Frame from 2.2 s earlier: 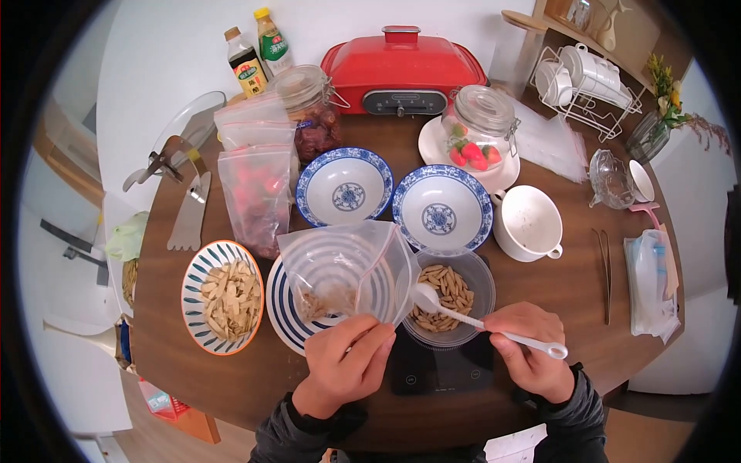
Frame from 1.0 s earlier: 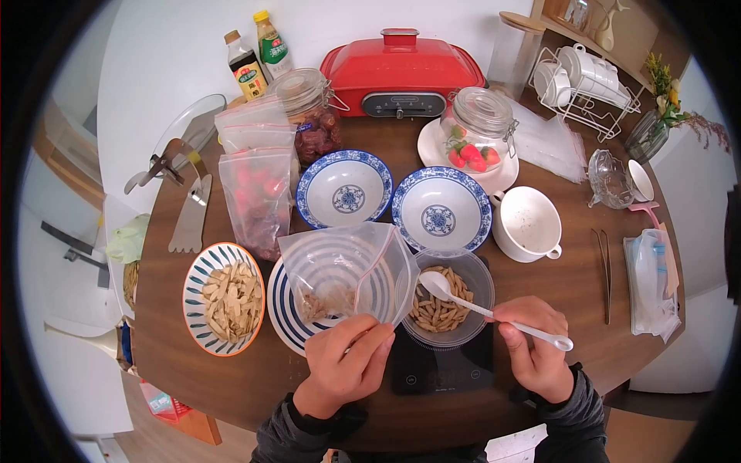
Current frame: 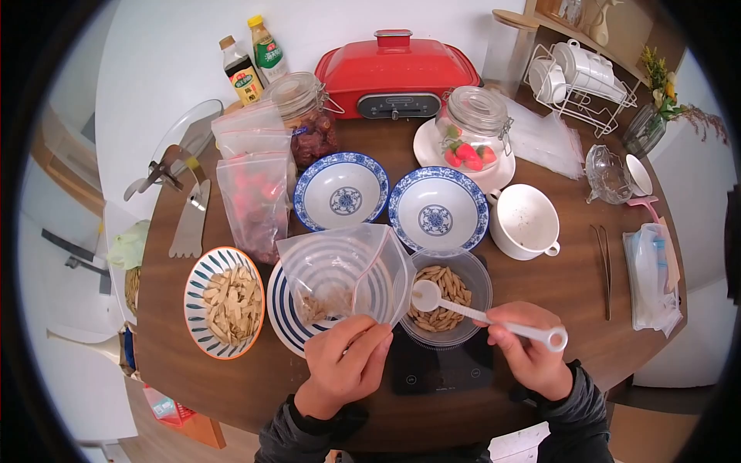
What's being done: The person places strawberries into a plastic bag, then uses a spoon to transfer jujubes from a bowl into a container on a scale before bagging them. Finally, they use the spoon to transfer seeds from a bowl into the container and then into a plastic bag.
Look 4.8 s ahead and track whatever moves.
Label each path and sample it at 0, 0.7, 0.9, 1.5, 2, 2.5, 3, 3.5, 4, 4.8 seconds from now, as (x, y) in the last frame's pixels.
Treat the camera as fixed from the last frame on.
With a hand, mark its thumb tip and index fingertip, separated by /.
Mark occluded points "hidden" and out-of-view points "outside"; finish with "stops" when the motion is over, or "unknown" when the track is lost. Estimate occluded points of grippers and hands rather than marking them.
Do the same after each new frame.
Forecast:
white plastic measuring spoon: (486, 317) (471, 334) (482, 315) (470, 334) (521, 326) (517, 319) (509, 323) (499, 305) (495, 299) (517, 306)
right hand: (487, 331)/(488, 317) (472, 347)/(474, 333) (484, 332)/(482, 316) (499, 359)/(497, 355) (517, 331)/(522, 319) (508, 326)/(511, 317) (507, 328)/(507, 319) (511, 306)/(500, 300) (514, 293)/(499, 292) (543, 337)/(533, 326)

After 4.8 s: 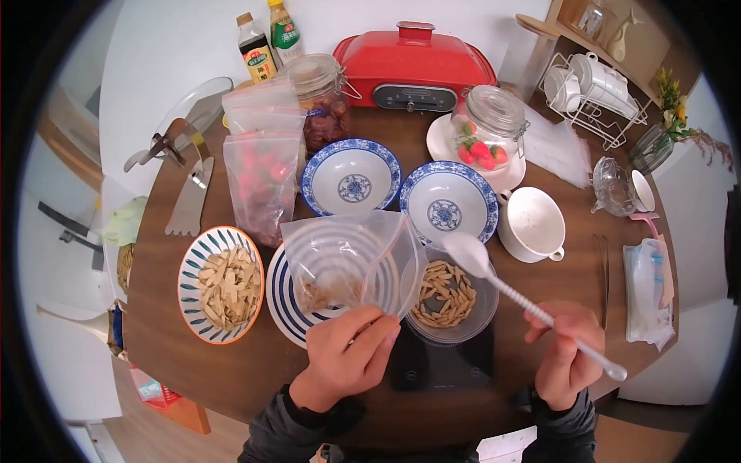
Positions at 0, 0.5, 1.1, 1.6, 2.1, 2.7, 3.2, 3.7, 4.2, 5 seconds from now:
white plastic measuring spoon: (530, 306) (519, 309) (511, 308) (520, 291) (512, 302) (494, 323) (506, 327) (496, 328) (509, 302) (536, 316)
right hand: (555, 337)/(544, 326) (523, 313)/(520, 307) (518, 312)/(513, 306) (539, 289)/(527, 285) (527, 299)/(517, 297) (528, 349)/(519, 331) (519, 329)/(513, 320) (499, 333)/(496, 326) (526, 305)/(516, 294) (549, 333)/(542, 321)

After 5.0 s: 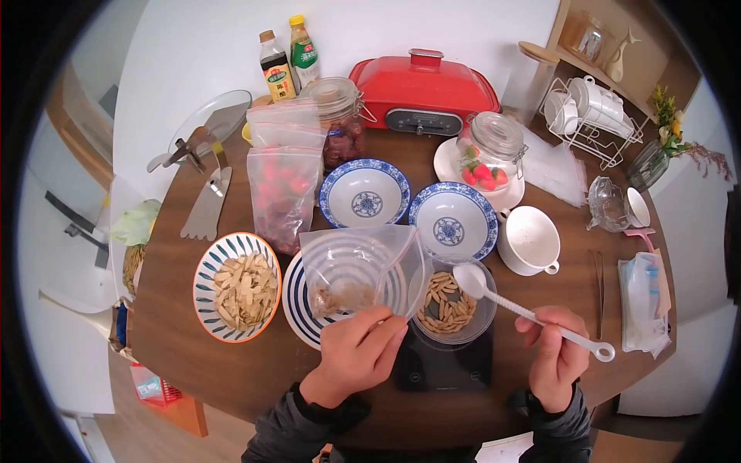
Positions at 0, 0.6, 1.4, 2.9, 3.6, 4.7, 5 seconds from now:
white plastic measuring spoon: (529, 315) (512, 319) (513, 298) (511, 313) (501, 332) (516, 312) (512, 312)
right hand: (541, 330)/(534, 320) (501, 328)/(506, 319) (522, 299)/(516, 291) (505, 318)/(511, 310) (494, 335)/(496, 332) (521, 310)/(516, 308) (517, 311)/(510, 308)

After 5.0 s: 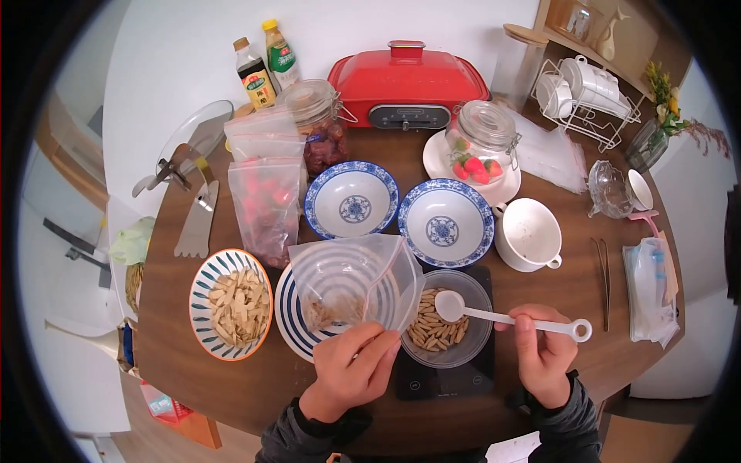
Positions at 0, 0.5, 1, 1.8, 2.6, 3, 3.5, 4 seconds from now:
white plastic measuring spoon: (511, 319) (511, 340) (507, 354) (509, 341) (496, 328) (495, 325) (498, 331) (486, 339)
right hand: (515, 318)/(509, 315) (514, 344)/(518, 338) (501, 362)/(507, 355) (509, 347)/(506, 342) (500, 334)/(500, 327) (496, 333)/(502, 326) (496, 338)/(503, 331) (489, 344)/(490, 337)

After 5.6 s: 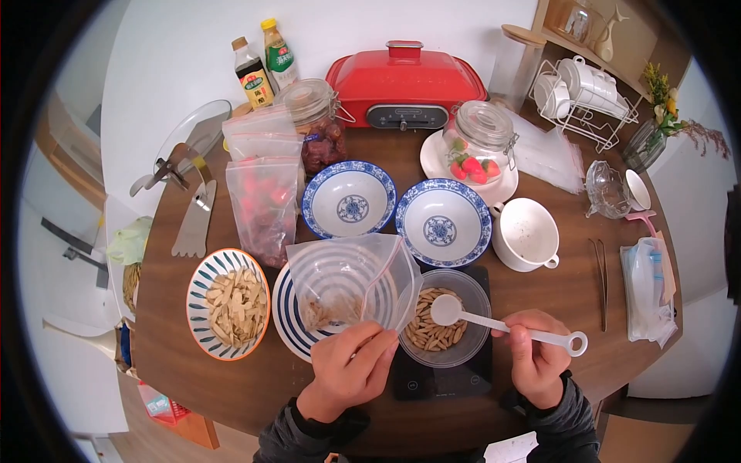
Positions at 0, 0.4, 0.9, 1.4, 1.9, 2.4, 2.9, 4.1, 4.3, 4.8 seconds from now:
white plastic measuring spoon: (506, 326) (487, 331) (481, 334) (487, 311) (488, 303) (505, 313) (507, 328) (487, 309) (494, 302) (497, 330)
right hand: (509, 329)/(507, 323) (481, 348)/(489, 332) (474, 351)/(482, 332) (498, 312)/(489, 303) (512, 294)/(495, 296) (541, 326)/(523, 317) (514, 333)/(515, 322) (497, 310)/(488, 300) (516, 299)/(504, 293) (510, 374)/(506, 360)

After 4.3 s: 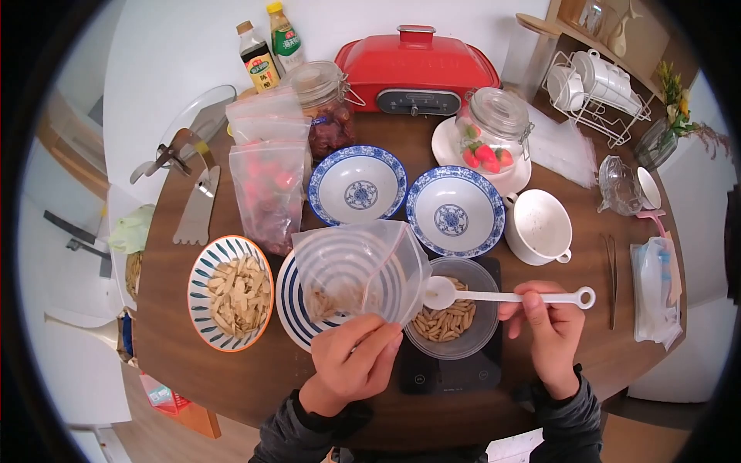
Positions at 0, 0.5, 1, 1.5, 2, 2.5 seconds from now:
white plastic measuring spoon: (508, 296) (513, 327) (504, 337) (510, 323) (507, 325) (502, 329)
right hand: (530, 295)/(518, 287) (524, 374)/(520, 358) (505, 344)/(507, 336) (510, 338)/(511, 328) (518, 330)/(514, 328) (506, 335)/(505, 329)

